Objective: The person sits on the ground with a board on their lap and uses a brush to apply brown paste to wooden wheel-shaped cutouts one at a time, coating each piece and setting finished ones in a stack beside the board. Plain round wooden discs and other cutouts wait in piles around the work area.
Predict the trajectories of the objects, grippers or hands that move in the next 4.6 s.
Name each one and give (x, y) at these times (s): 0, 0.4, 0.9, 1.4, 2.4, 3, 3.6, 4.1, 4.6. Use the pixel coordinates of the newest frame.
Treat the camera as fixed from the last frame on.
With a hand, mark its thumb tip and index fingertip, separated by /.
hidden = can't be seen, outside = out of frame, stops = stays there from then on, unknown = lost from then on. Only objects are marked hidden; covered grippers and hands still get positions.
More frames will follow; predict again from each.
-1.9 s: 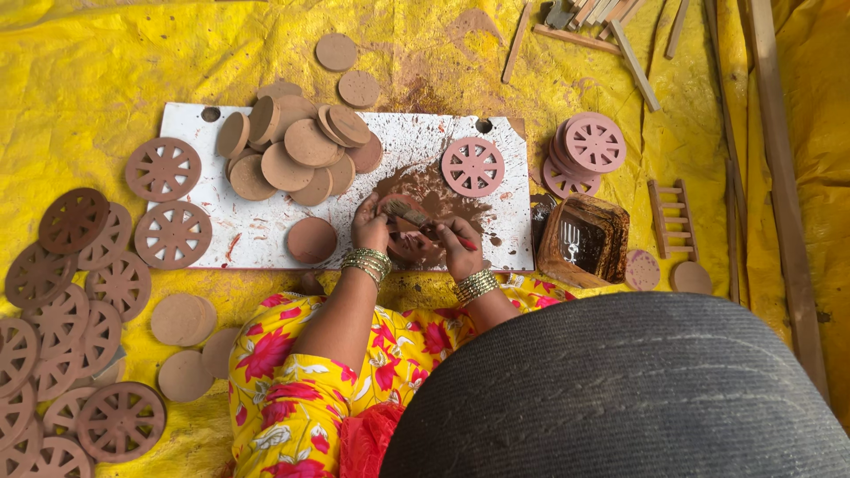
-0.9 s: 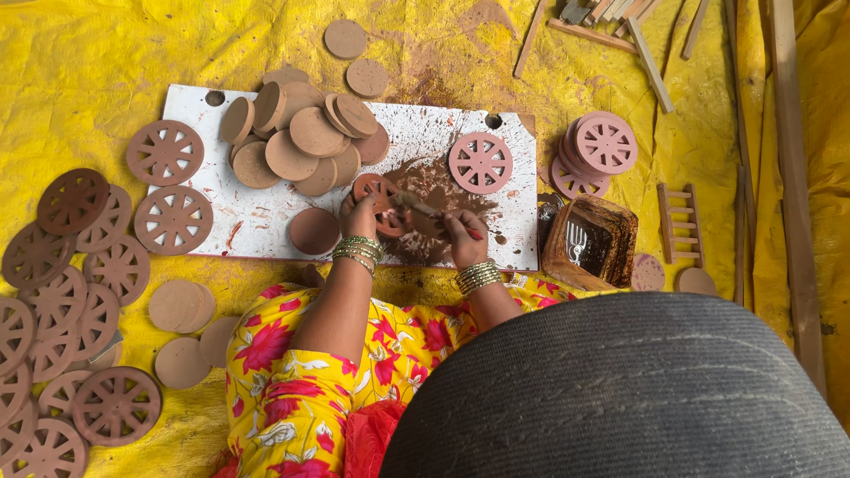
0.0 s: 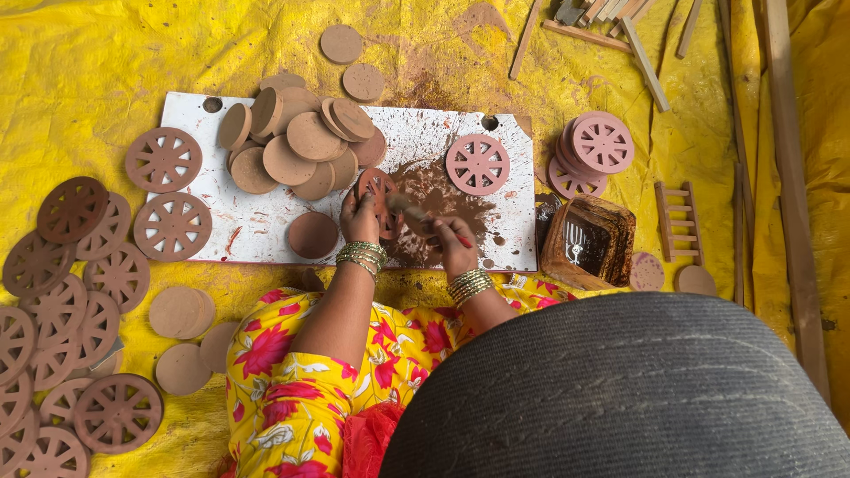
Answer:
spoked wooden wheel cutout: (379, 203) (379, 205) (378, 205) (378, 205) (401, 209) (383, 199) (374, 198) (389, 195) (399, 216)
red-handled paintbrush: (429, 222) (445, 214) (442, 220) (428, 238) (465, 212) (447, 221) (437, 237) (454, 225) (412, 241)
left hand: (370, 187)/(366, 174) (365, 188)/(365, 179) (362, 185)/(361, 179) (355, 184)/(357, 181) (391, 207)/(398, 200) (372, 194)/(363, 173) (363, 193)/(351, 172) (371, 195)/(363, 176) (376, 195)/(381, 186)
right hand: (439, 221)/(434, 224) (451, 210)/(446, 216) (449, 210)/(443, 214) (437, 228)/(429, 232) (466, 218)/(468, 211) (443, 233)/(445, 221) (428, 259)/(432, 246) (450, 218)/(454, 219) (417, 258)/(415, 245)

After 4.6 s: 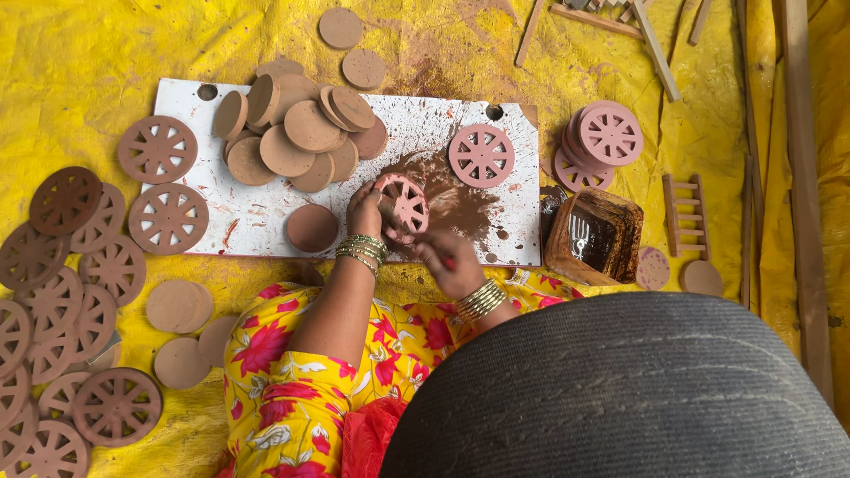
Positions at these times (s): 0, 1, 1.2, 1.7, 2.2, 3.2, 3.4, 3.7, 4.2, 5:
red-handled paintbrush: (413, 234) (433, 208) (423, 217) (406, 223) (412, 223) (405, 226) (419, 220) (416, 226) (418, 227) (413, 239)
left hand: (376, 186)/(381, 177) (401, 206)/(406, 181) (397, 205)/(401, 181) (391, 208)/(391, 190) (382, 185)/(392, 187) (376, 180)/(379, 190) stops
right hand: (419, 251)/(416, 237) (428, 224)/(432, 202) (418, 233)/(419, 210) (409, 246)/(410, 220) (414, 240)/(411, 221) (404, 244)/(406, 218) (413, 228)/(416, 211) (410, 244)/(415, 220) (411, 243)/(413, 220) (406, 252)/(411, 234)

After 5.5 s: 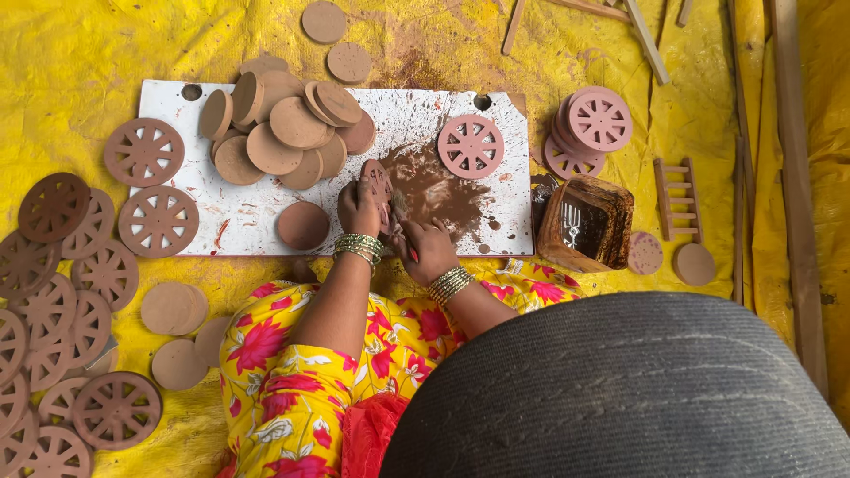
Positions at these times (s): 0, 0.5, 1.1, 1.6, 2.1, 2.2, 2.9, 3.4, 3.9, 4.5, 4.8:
spoked wooden wheel cutout: (377, 195) (371, 197) (375, 197) (373, 198) (370, 197) (370, 197) (366, 195) (367, 199) (359, 186) (374, 197) (374, 197)
red-handled paintbrush: (404, 228) (396, 231) (400, 246) (399, 240) (407, 239) (411, 237) (442, 209) (416, 229) (407, 231) (427, 227) (435, 218)
left hand: (364, 176)/(368, 181) (349, 174)/(358, 178) (357, 175)/(368, 168) (344, 175)/(361, 164) (339, 177)/(356, 168) (337, 177)/(355, 169) (339, 174)/(352, 170) (337, 177)/(347, 170) (335, 175)/(335, 163) (343, 176)/(354, 169) (341, 174)/(354, 163)
right hand: (397, 240)/(399, 222) (392, 244)/(392, 236) (401, 258)/(398, 243) (401, 253)/(393, 234) (405, 247)/(404, 243) (413, 244)/(413, 244) (450, 189)/(441, 192) (424, 234)/(419, 234) (407, 248)/(405, 240) (435, 225)/(430, 228) (445, 214)/(436, 215)

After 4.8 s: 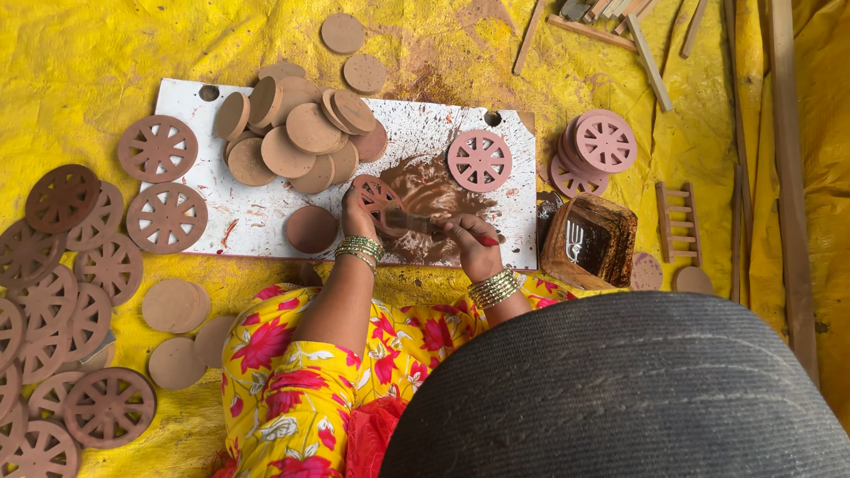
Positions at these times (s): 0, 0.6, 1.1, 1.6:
red-handled paintbrush: (440, 228) (432, 228) (426, 229) (414, 232)
right hand: (449, 225)/(440, 226) (438, 230)/(432, 228) (429, 233)/(425, 231) (414, 239)/(414, 237)

